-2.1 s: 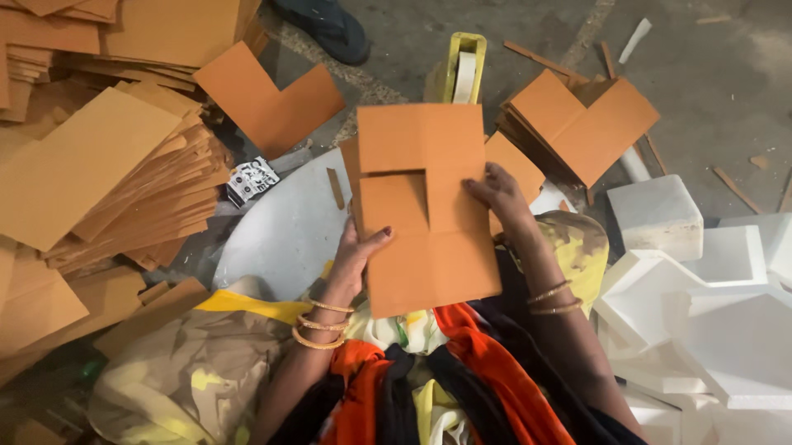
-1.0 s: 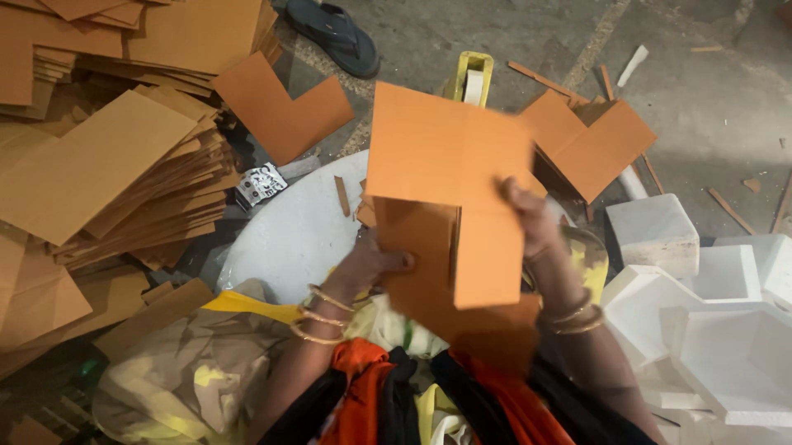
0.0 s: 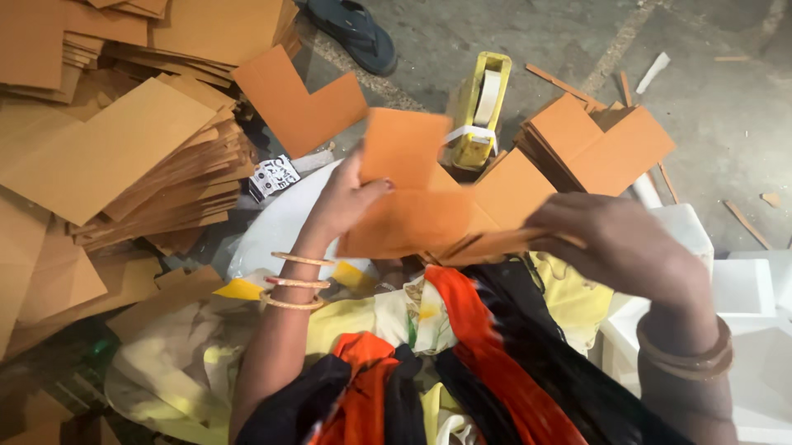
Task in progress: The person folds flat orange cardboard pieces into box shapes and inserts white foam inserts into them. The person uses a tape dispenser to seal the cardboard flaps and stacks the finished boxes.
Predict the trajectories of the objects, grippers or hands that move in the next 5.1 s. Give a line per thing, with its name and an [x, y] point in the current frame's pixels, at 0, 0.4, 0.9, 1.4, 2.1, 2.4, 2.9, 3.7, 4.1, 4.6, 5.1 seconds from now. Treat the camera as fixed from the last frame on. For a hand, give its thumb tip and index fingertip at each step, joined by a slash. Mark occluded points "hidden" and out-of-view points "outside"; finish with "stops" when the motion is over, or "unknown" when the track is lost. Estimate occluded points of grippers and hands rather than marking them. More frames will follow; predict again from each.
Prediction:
bunch of orange L-shaped cardboard pieces: [501, 244] [460, 205] [478, 209] [462, 229] [478, 218] [481, 211] [474, 208] [472, 205] [476, 175] [471, 207] [612, 147]
bunch of orange L-shaped cardboard pieces: [402, 198] [426, 205] [409, 187] [411, 207] hidden hidden hidden hidden hidden hidden hidden
left hand: [390, 185]/[388, 150] [410, 210]/[429, 181] [389, 202]/[389, 165] [406, 215]/[402, 189] [457, 235]/[449, 200] [467, 226]/[472, 192] [461, 221]/[462, 182] [452, 197]/[453, 151] [449, 215]/[445, 185] [441, 230]/[443, 199] [399, 210]/[392, 184]
right hand: [534, 252]/[534, 227] [479, 226]/[481, 207] [532, 209]/[532, 177] [495, 217]/[494, 187] [513, 222]/[519, 183] [484, 232]/[501, 187] [467, 232]/[487, 175] [498, 209]/[503, 190] [549, 194]/[551, 185] [520, 222]/[530, 209] [641, 173]/[627, 171]

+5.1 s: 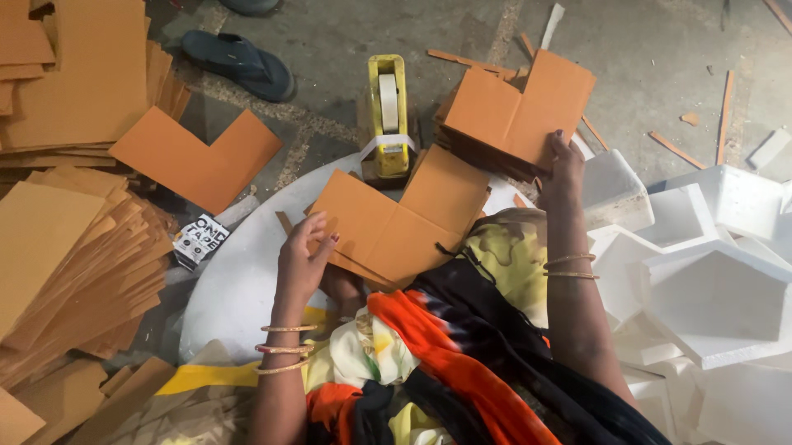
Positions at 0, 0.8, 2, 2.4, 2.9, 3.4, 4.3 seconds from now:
white foam corner insert: hidden [663, 223] [651, 180] [429, 232] [435, 233] [430, 242] [415, 258]
light orange L-shaped cardboard piece: [408, 222] [408, 222] [408, 222] [408, 222] [395, 216] [401, 211] [439, 209]
left hand: [336, 236]/[323, 211] [320, 239]/[304, 218] [345, 225]/[320, 193] [350, 213]/[330, 196] [364, 213]/[352, 203] [356, 208]/[345, 204] [390, 263]/[379, 213]
right hand: [559, 132]/[547, 132] [484, 212]/[493, 197] [669, 207]/[705, 185] [464, 217]/[480, 192] [464, 240]/[488, 218] [463, 247]/[484, 227] [478, 206]/[493, 193]

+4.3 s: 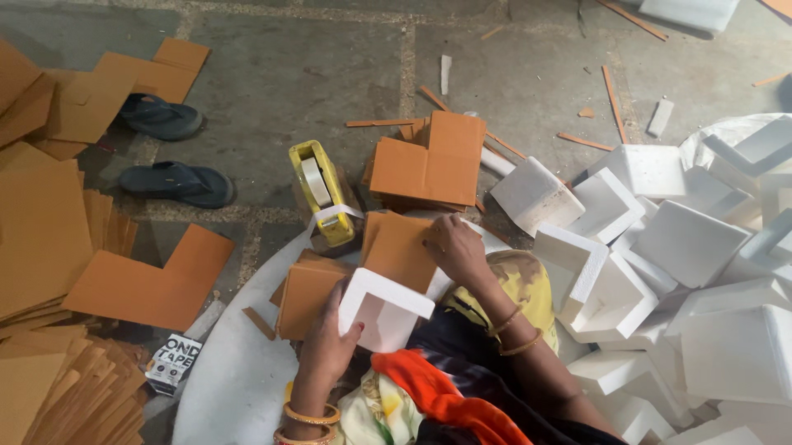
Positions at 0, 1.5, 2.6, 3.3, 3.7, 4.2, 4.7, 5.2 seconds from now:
white foam corner insert: [384, 309] [369, 310] [353, 253] [337, 268] [334, 275] [336, 271] stops
dark orange L-shaped cardboard piece: [433, 167] [424, 165] [363, 285] [356, 291] [356, 294] [356, 292] stops
light orange L-shaped cardboard piece: [390, 257] [389, 257] [383, 236] [388, 259] hidden hidden hidden hidden
left hand: [360, 323]/[337, 278] [361, 302]/[349, 273] [347, 254]/[327, 235] [340, 267]/[312, 250] [336, 276]/[307, 260] [337, 270]/[307, 256] stops
right hand: [426, 242]/[436, 226] [426, 208]/[425, 147] [358, 324]/[354, 279] [352, 333]/[338, 286] [374, 234]/[371, 232] [347, 210]/[348, 212] [366, 268]/[367, 268] [359, 268]/[371, 247]

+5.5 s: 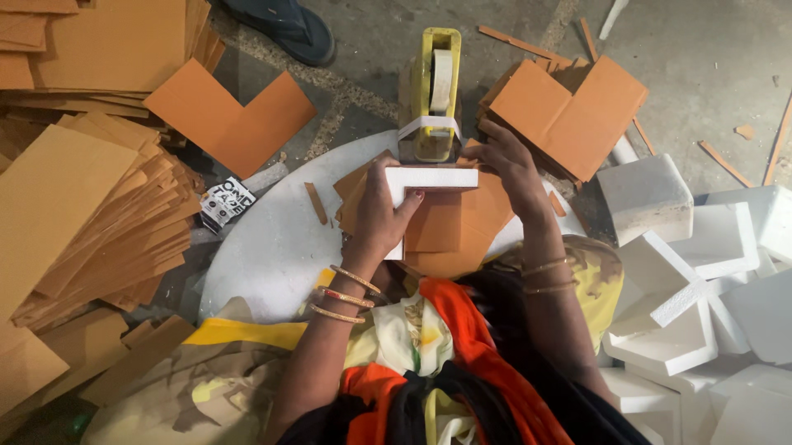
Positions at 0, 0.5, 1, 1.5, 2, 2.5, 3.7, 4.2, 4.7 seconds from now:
white foam corner insert: [418, 192] [420, 191] [422, 185] [421, 217] [427, 247] [426, 249] [420, 188] [412, 198] [412, 181]
dark orange L-shaped cardboard piece: [434, 220] [434, 219] [436, 214] [436, 240] [437, 268] [436, 267] [436, 220] [426, 227] [429, 217]
light orange L-shaped cardboard piece: hidden hidden hidden [430, 191] [431, 213] [432, 214] hidden hidden hidden
left hand: [419, 192]/[396, 164] [419, 190]/[396, 161] [421, 189]/[398, 159] [418, 221]/[396, 188] [413, 254]/[395, 218] [409, 256]/[393, 222] [416, 236]/[382, 184] [420, 199]/[407, 172] [424, 180]/[412, 154]
right hand: [480, 153]/[480, 129] [444, 145]/[445, 122] [445, 150]/[455, 117] [446, 172]/[453, 128] [443, 203]/[463, 145] [451, 197]/[455, 160] [465, 190]/[459, 161] [458, 127]/[452, 132] [456, 169]/[452, 169]

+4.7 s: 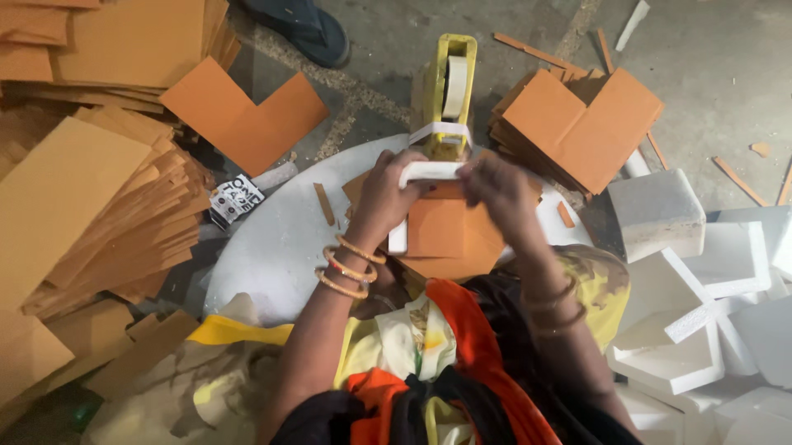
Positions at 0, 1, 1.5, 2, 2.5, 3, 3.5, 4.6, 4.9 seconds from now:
white foam corner insert: [421, 185] [426, 200] [427, 197] [429, 191] [417, 247] [407, 234] [418, 199] [426, 185] [426, 188]
dark orange L-shaped cardboard piece: [436, 222] [435, 232] [438, 228] [438, 224] [427, 272] [421, 260] [429, 237] [430, 228] [431, 228]
left hand: [432, 185]/[422, 159] [429, 203]/[426, 172] [432, 199]/[429, 168] [431, 196]/[428, 169] [408, 252]/[418, 224] [389, 239]/[387, 212] [411, 247]/[379, 176] [433, 186]/[422, 163] [434, 188]/[422, 163]
right hand: [465, 175]/[461, 176] [472, 187]/[476, 150] [455, 158]/[466, 125] [451, 163]/[447, 122] [444, 212]/[469, 154] [461, 196]/[454, 176] [454, 211]/[454, 177] [453, 208]/[452, 206] [446, 196]/[445, 201]

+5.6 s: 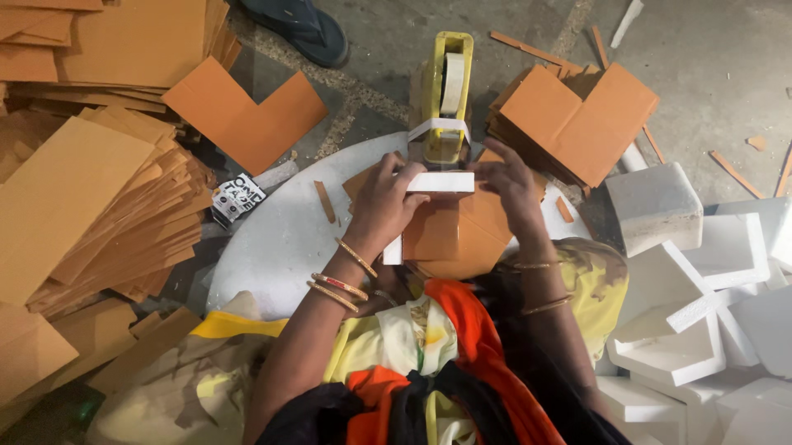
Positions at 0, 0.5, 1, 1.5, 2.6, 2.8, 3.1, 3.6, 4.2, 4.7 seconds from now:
white foam corner insert: [423, 195] [426, 193] [426, 188] [402, 235] [435, 189] [429, 193] [435, 194] [425, 228] [437, 242] [467, 229]
dark orange L-shaped cardboard piece: [432, 227] [434, 226] [432, 223] [413, 261] [444, 225] [434, 231] [438, 225] hidden hidden hidden
light orange L-shaped cardboard piece: hidden hidden hidden [413, 202] hidden hidden [467, 170] [431, 221] [441, 242] [471, 229]
left hand: [426, 199]/[420, 173] [429, 197]/[426, 168] [426, 192]/[423, 167] [392, 234]/[402, 209] [429, 235]/[398, 168] [434, 209]/[405, 144] [435, 236]/[396, 183] [397, 227]/[382, 194] [407, 227]/[402, 201] [442, 202]/[440, 179]
right hand: [485, 172]/[483, 144] [452, 153]/[456, 121] [445, 153]/[443, 121] [425, 196]/[451, 144] [459, 202]/[470, 170] [448, 207]/[451, 172] [460, 221]/[465, 179] [406, 285]/[396, 244] [461, 116]/[454, 120] [484, 188]/[478, 186]

